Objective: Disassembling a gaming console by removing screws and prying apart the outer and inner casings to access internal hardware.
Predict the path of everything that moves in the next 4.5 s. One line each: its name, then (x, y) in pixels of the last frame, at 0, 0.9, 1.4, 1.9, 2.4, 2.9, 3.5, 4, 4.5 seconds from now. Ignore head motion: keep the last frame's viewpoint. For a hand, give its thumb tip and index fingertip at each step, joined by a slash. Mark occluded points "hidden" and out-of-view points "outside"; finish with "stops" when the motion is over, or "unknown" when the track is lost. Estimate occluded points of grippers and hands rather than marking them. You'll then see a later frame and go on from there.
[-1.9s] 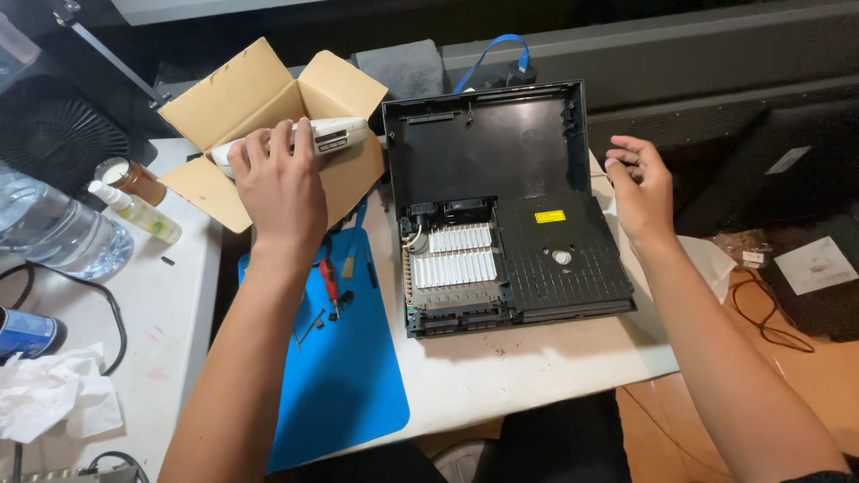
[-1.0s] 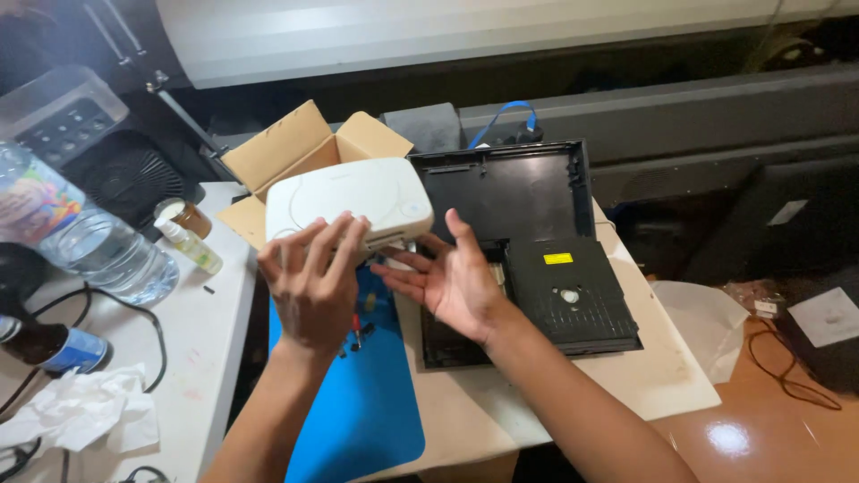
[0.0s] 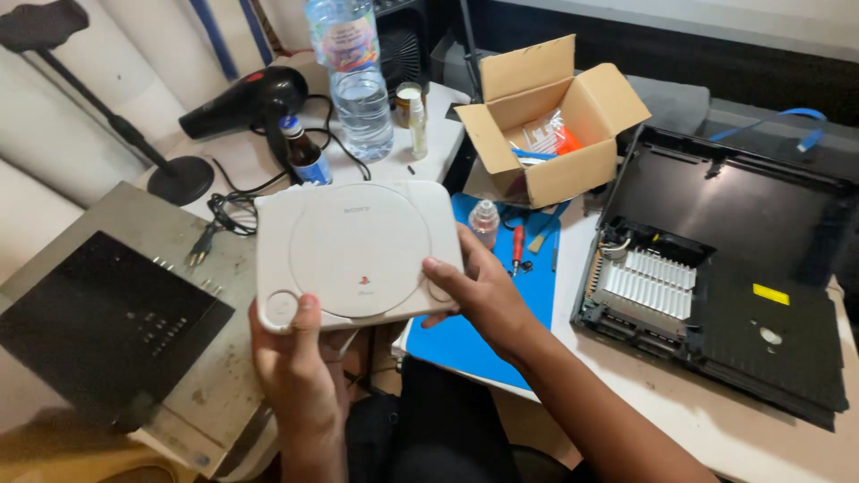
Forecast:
white PS one console: (357, 252) (164, 295) (147, 292) (130, 284) (130, 284) hidden hidden hidden hidden
left hand: (309, 298)/(288, 277) (131, 343)/(65, 342) (176, 341)/(108, 331) (223, 331)/(195, 319) (498, 181)/(526, 151) (507, 152)/(525, 160) (548, 184)/(559, 169) (553, 183)/(559, 167) (513, 150)/(527, 137)
right hand: (426, 264)/(424, 227) (224, 323)/(236, 233) (220, 306)/(233, 245) (346, 270)/(332, 240) (657, 323)/(640, 315) (608, 345)/(613, 313) (571, 277)/(568, 254) (565, 278)/(565, 260) (565, 260)/(567, 250)

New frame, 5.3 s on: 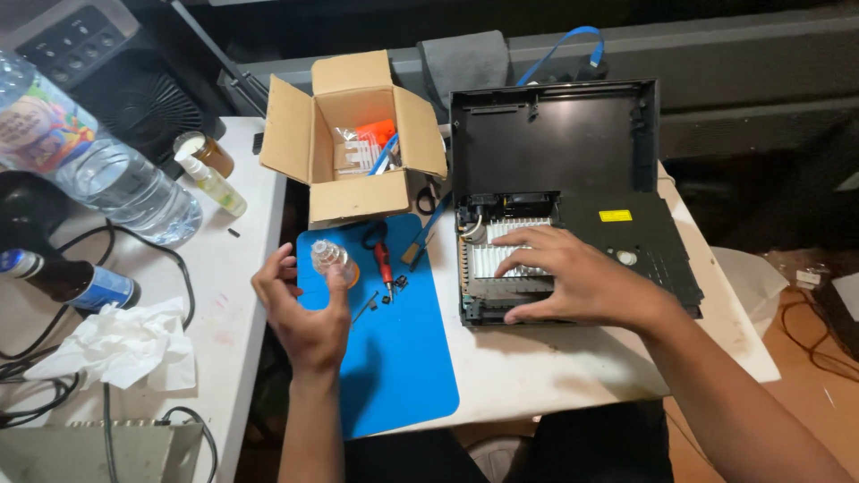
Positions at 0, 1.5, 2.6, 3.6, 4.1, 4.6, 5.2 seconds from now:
black console body with heatsink: (574, 259) (574, 259) (574, 259) (584, 293) (585, 313) stops
black console outer cover: (554, 140) (554, 140) (554, 140) (554, 140) (554, 140) (550, 180) (563, 153)
black controller port module: (502, 305) (438, 233) (441, 234) (466, 226) stops
black disc drive lid with yellow label: (625, 254) (625, 254) (625, 254) (637, 289) (635, 311) stops
left hand: (334, 268)/(284, 243) (429, 255)/(404, 250) (411, 254)/(396, 238) (471, 285)/(467, 289) (468, 270)/(467, 289) (454, 265)/(463, 248) (441, 257)/(453, 248)
right hand: (505, 324)/(502, 276) (557, 275)/(558, 259) (585, 319)/(589, 251) (674, 263)/(680, 227) (688, 252)/(684, 233) (631, 207)/(657, 180) (662, 191)/(669, 169)

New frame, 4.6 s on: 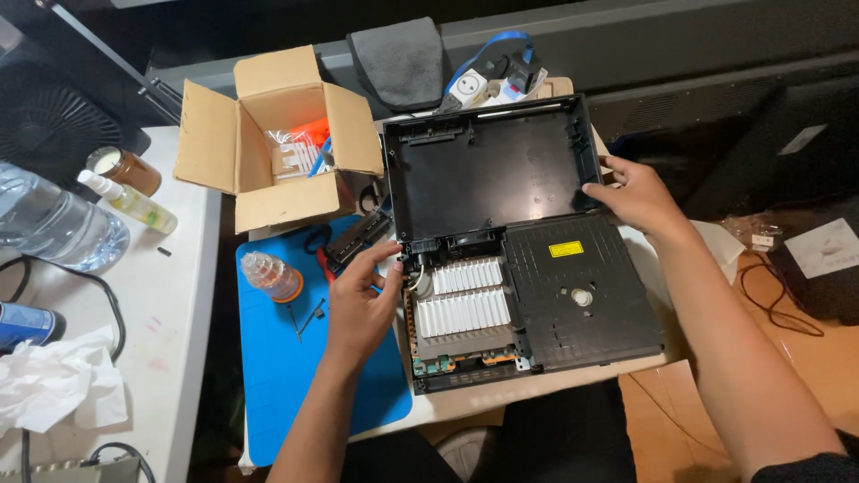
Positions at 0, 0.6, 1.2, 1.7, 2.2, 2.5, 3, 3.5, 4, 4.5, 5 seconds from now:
black console body with heatsink: (530, 303) (530, 303) (530, 303) (530, 303) (530, 303) (530, 303) (528, 304) (507, 254) (500, 252) stops
black console outer cover: (490, 168) (501, 139) (487, 146) (285, 100) (285, 125) stops
black disc drive lid with yellow label: (581, 294) (581, 294) (581, 294) (581, 294) (581, 294) (581, 294) (581, 294) (554, 241) (551, 241) (551, 240) (548, 233)
left hand: (391, 265)/(399, 247) (377, 258)/(388, 248) (398, 223)/(381, 197) (328, 200)/(319, 203) (333, 182)/(324, 207) (345, 200)/(324, 221) (420, 273)/(401, 243) (404, 227)/(398, 207) (417, 238)/(409, 208) stops
right hand: (570, 190)/(596, 159) (599, 171)/(604, 148) (609, 148)/(608, 128) (599, 168)/(589, 160) (580, 176)/(571, 166) (580, 176)/(572, 168) (595, 233)/(578, 205) (551, 191)/(554, 173) (547, 317)/(529, 251) (544, 310)/(541, 265) (545, 297)/(544, 257)

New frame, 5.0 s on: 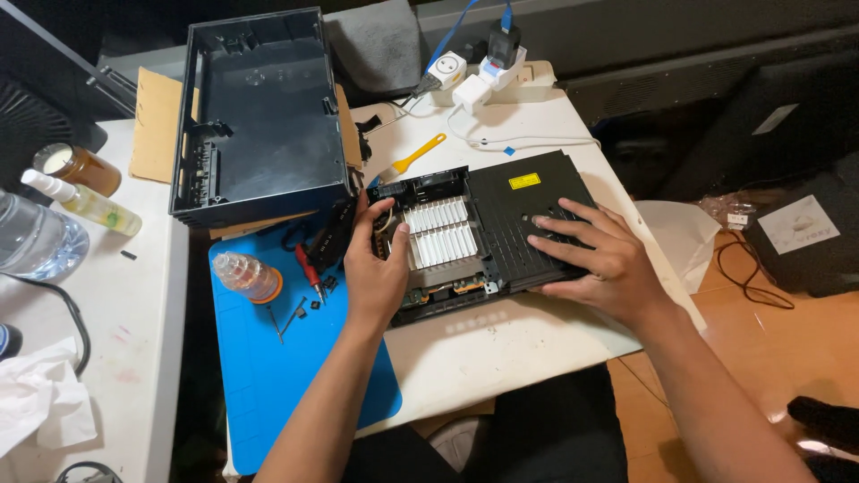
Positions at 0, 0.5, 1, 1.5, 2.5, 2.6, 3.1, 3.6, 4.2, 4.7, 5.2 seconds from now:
black disc drive lid with yellow label: (537, 223) (536, 217) (537, 215) (539, 217) (545, 214) (547, 215) (551, 200) (491, 196) (481, 196) (436, 195) (440, 196)
left hand: (402, 226)/(392, 199) (409, 230)/(393, 197) (410, 225)/(394, 193) (412, 234)/(418, 226) (501, 284)/(491, 255) (498, 285)/(487, 246) (487, 299)/(468, 227) (425, 253)/(421, 221) (444, 261)/(438, 221) (433, 255)/(426, 241) (436, 258)/(429, 232)
right hand: (536, 288)/(535, 247) (535, 285)/(540, 234) (537, 270)/(543, 246) (525, 183)/(522, 158) (525, 152)/(520, 129) (525, 153)/(523, 124) (570, 113)/(577, 89) (530, 132)/(517, 113) (520, 215)/(499, 199) (437, 237)/(439, 198) (438, 225)/(446, 195)

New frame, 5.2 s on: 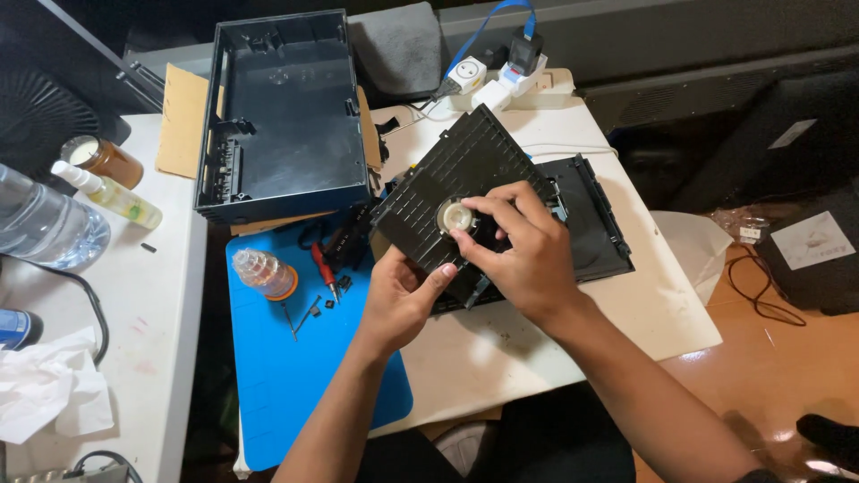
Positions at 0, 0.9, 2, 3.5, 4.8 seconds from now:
black disc drive lid with yellow label: (459, 201) (423, 199) (298, 160) (292, 137) (292, 137)
left hand: (453, 263)/(446, 236) (421, 256)/(424, 248) (336, 229)/(314, 201) (477, 294)/(479, 268) (544, 292)/(543, 270)
right hand: (456, 230)/(466, 200) (471, 250)/(509, 224) (357, 168)/(391, 155) (601, 166)/(599, 142) (590, 169)/(576, 147)

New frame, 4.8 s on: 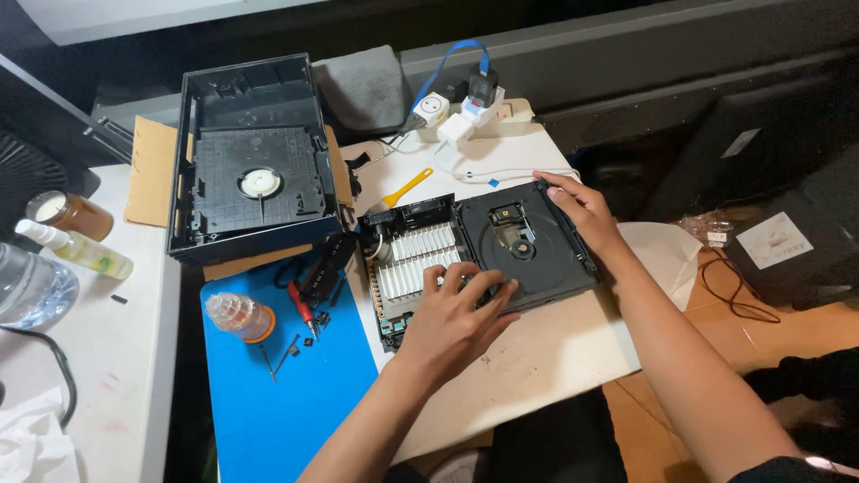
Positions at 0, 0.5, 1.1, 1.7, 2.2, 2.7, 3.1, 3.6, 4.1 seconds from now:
black disc tray: (525, 248) (541, 278) (557, 310) (569, 330) (569, 335) (557, 337) (470, 318) (427, 258) (439, 204)
left hand: (515, 312)/(512, 291) (535, 346)/(523, 322) (567, 399)/(558, 357) (568, 421)/(553, 375) (560, 437)/(547, 363) (522, 413)/(511, 352) (377, 279)/(419, 281) (333, 273)/(367, 239) (407, 248)/(394, 213)
right hand: (550, 190)/(536, 170) (548, 186)/(533, 170) (550, 191)/(537, 174) (550, 191)/(537, 174) (551, 191)/(538, 176) (551, 191)/(538, 176) (560, 193)/(560, 170) (526, 247)/(508, 242) (480, 271)/(474, 244)

